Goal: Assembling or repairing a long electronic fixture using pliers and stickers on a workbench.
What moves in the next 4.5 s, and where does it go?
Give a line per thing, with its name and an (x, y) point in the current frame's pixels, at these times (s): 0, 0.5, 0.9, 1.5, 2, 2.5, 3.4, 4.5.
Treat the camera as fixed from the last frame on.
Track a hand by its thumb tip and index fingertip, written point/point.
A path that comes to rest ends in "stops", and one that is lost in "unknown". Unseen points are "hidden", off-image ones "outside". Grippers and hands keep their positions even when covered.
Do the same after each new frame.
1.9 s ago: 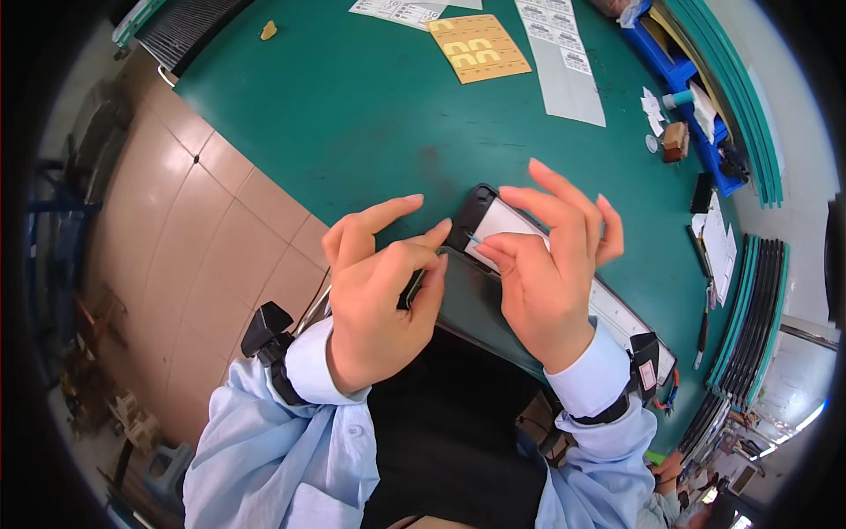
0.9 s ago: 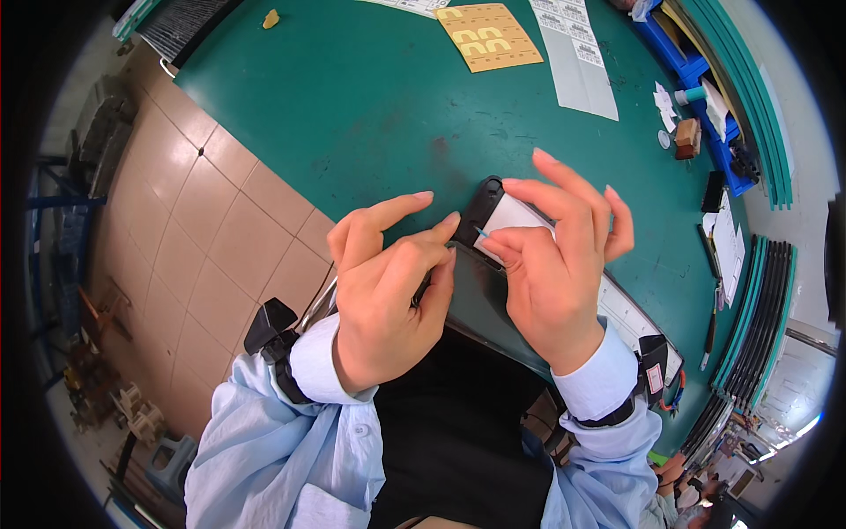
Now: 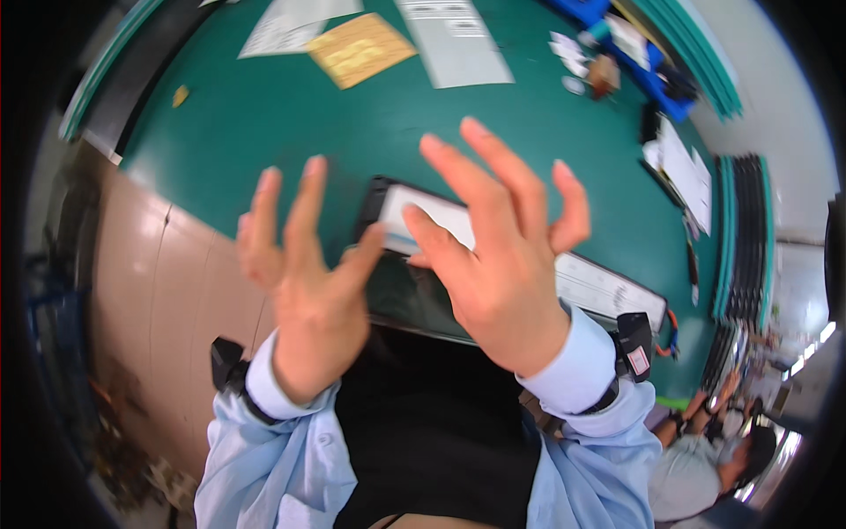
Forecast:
orange and blue needle-nose pliers: (670, 340) (670, 340) (670, 340) (670, 340) (670, 340) (670, 340) (680, 340) (662, 318)
left hand: (334, 266)/(373, 228) (250, 211)/(282, 197) (249, 216)/(280, 202) (249, 214)/(280, 200) (252, 214)/(285, 195) (495, 319)/(544, 268) (572, 364)/(594, 294) (568, 375)/(594, 298)
right hand: (429, 240)/(435, 229) (630, 224)/(631, 221) (615, 213)/(617, 209) (610, 193)/(618, 187) (601, 185)/(611, 188) (609, 292)/(624, 289) (648, 344)/(676, 308) (712, 379)/(715, 315)

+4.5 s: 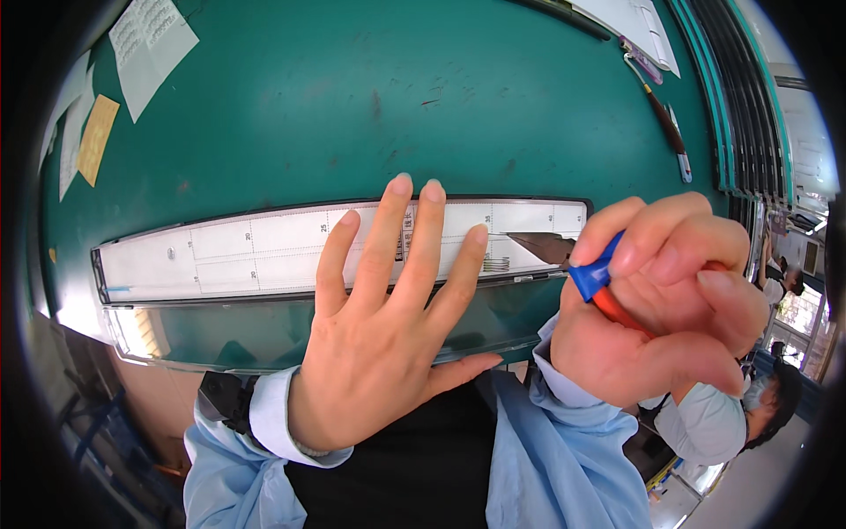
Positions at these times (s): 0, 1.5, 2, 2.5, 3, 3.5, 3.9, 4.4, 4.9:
orange and blue needle-nose pliers: (595, 271) (593, 284) (598, 293) (593, 297) (594, 300) (596, 297) (597, 295) (593, 297) (593, 287)
right hand: (721, 417)/(735, 272) (742, 388)/(718, 265) (733, 408)/(721, 271) (726, 425)/(729, 272) (719, 427)/(724, 273) unknown

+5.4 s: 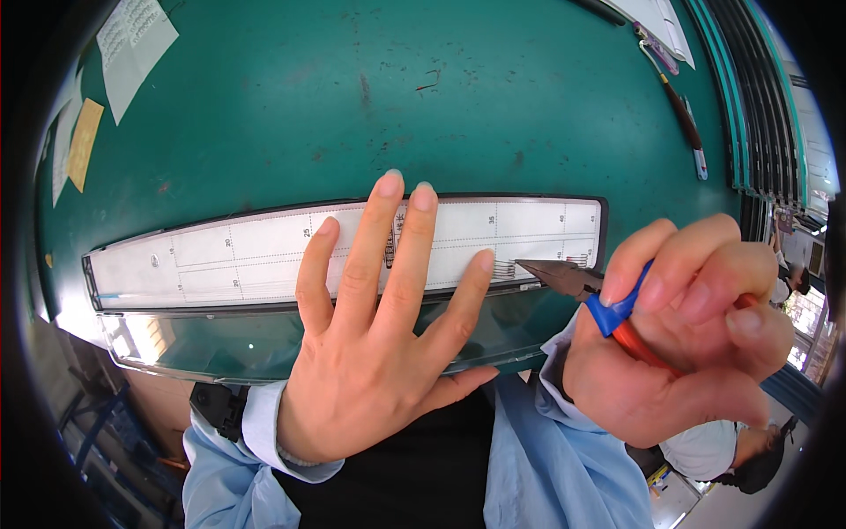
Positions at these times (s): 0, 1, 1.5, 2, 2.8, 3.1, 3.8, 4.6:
long black case with white insert and clear lid: (336, 268) (336, 268) (336, 268) (305, 261) (281, 255) (282, 258) (294, 262) (294, 262)
orange and blue needle-nose pliers: (612, 305) (611, 301) (612, 305) (532, 103) (563, 157) (573, 176) (646, 291) (627, 273)
small metal fishing hook: (426, 87) (426, 87) (426, 87) (430, 86) hidden hidden (516, 232) (515, 233)
left hand: (467, 371)/(481, 264) (471, 370)/(471, 261) (474, 369)/(466, 254) (479, 350)/(455, 250) (435, 384)/(418, 307) (509, 360)/(504, 256) (501, 365)/(494, 243) (498, 371)/(495, 243)
right hand: (735, 459)/(756, 315) (749, 442)/(749, 307) (751, 435)/(747, 302) (495, 100)/(476, 82) (570, 192)/(592, 181) (532, 227)/(551, 213) (752, 412)/(775, 284) (758, 390)/(768, 268)

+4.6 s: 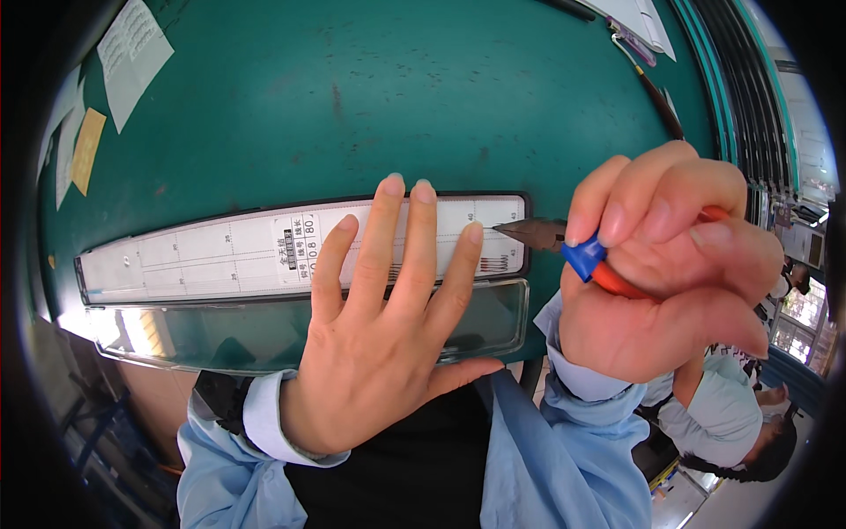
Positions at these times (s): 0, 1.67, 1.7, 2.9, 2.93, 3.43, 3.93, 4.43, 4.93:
orange and blue needle-nose pliers: (586, 254) (643, 286) (646, 282) (611, 249) (608, 250) (624, 244) (636, 234) (659, 243) (621, 229)
left hand: (479, 367)/(467, 239) (479, 305)/(476, 287) (480, 310)/(474, 287) (257, 410)/(256, 394) (259, 402)/(259, 385) (297, 299)/(303, 277) (300, 282)/(309, 261) (274, 308)/(283, 289) (255, 375)/(264, 359)
right hand: (747, 374)/(736, 233) (782, 355)/(778, 286) (782, 349)/(778, 281) (761, 277)/(690, 197) (759, 275)/(689, 197) (729, 250)/(664, 188) (710, 232)/(639, 188) (722, 245)/(647, 178) (754, 257)/(697, 193)

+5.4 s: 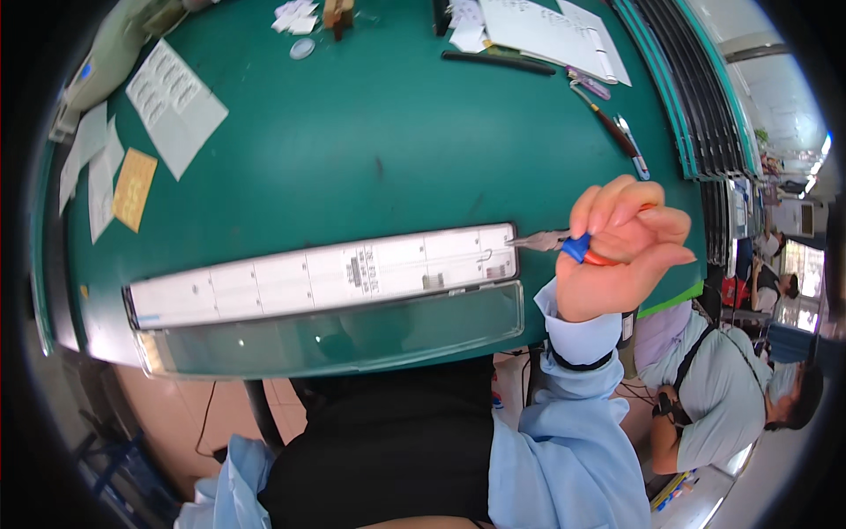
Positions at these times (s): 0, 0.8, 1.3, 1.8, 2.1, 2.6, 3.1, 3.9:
orange and blue needle-nose pliers: (576, 246) (558, 271) (547, 274) (552, 267) (569, 264) (569, 267) (569, 274) (561, 278)
left hand: (307, 437)/(317, 426) (472, 338)/(471, 261) (489, 356)/(474, 262) (486, 357)/(474, 261) (485, 357)/(484, 266) (481, 359)/(483, 268) stops
right hand: (698, 264)/(647, 215) (680, 327)/(625, 243) (664, 351)/(617, 258) (679, 318)/(621, 252) (697, 294)/(639, 232) (693, 325)/(640, 233) (690, 328)/(639, 243) (681, 339)/(630, 254)

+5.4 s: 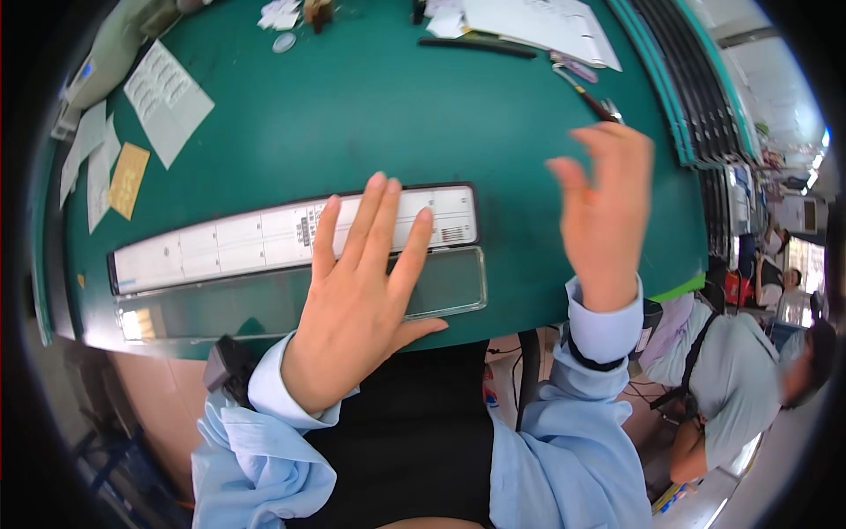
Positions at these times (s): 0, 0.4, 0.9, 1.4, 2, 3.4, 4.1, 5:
left hand: (424, 325)/(427, 223) (345, 343)/(372, 320) (320, 325)/(361, 308) (325, 320)/(371, 302) (330, 328)/(386, 305) (353, 308)/(395, 288) (366, 377)/(409, 359) (155, 299)/(171, 296)
right hand: (551, 165)/(586, 136) (535, 202)/(573, 170) (532, 260)/(548, 260) (576, 272)/(584, 272) (678, 295)/(684, 281) (680, 297)/(684, 296) unknown

